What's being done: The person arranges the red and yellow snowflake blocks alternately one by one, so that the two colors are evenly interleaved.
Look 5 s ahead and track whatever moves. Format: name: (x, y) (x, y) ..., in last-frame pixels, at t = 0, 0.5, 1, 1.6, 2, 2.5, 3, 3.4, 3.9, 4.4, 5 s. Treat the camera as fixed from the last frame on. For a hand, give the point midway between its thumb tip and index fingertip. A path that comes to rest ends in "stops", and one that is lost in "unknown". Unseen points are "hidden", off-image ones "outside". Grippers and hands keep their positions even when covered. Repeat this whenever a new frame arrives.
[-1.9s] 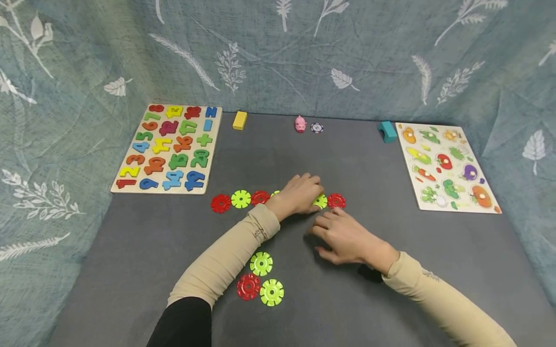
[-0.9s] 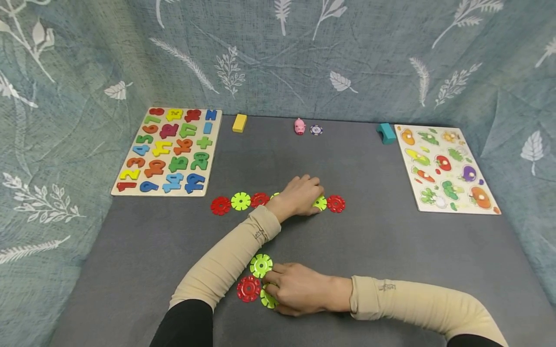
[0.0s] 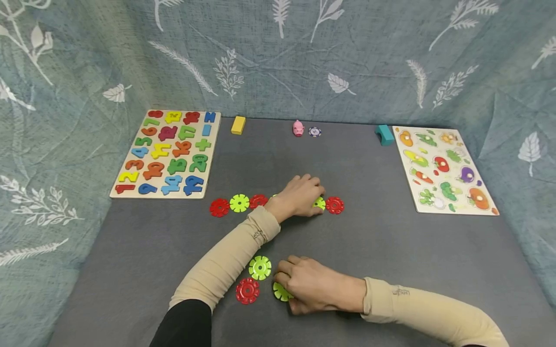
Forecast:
yellow-green snowflake block: (281, 290) (325, 270) (361, 225) (356, 205) stops
left hand: (311, 203) (324, 204) (328, 206) (328, 206) (329, 205) (330, 206) stops
right hand: (273, 287) (312, 268) (345, 226) (340, 205) (338, 204) (338, 204) (338, 221) (312, 268) (294, 277) (242, 288) (242, 299)

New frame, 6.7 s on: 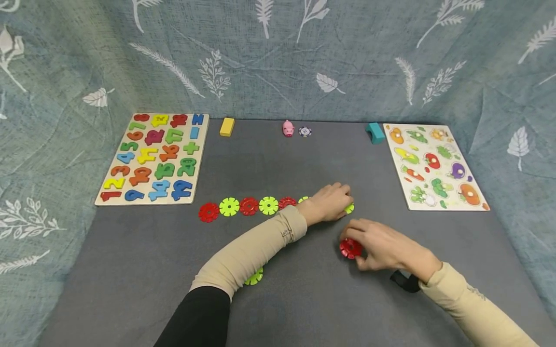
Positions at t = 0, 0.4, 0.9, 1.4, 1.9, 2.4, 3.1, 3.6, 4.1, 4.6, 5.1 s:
red snowflake block: (351, 248) (367, 215) (364, 203) stops
yellow-green snowflake block: (255, 276) (255, 276) (255, 276) (255, 276) (255, 276) (255, 276) (253, 278) (261, 295) (262, 301) (267, 304) (287, 301)
right hand: (336, 247) (350, 216) (348, 204) (346, 204) (349, 210) (303, 274) (245, 281) (256, 290) (255, 298) (258, 300) (274, 297)

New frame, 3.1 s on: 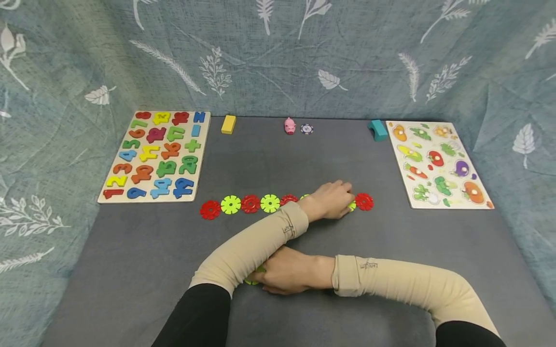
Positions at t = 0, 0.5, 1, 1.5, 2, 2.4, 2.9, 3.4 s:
yellow-green snowflake block: (254, 277) (262, 294) (263, 300) (267, 303) (286, 300) (318, 285) (355, 264) (387, 213)
left hand: (337, 204) (337, 205) (337, 205) (337, 205) (338, 204) (341, 202) (355, 202) (352, 203)
right hand: (246, 279) (257, 288) (256, 295) (259, 298) (275, 295) (304, 282) (342, 260) (369, 210)

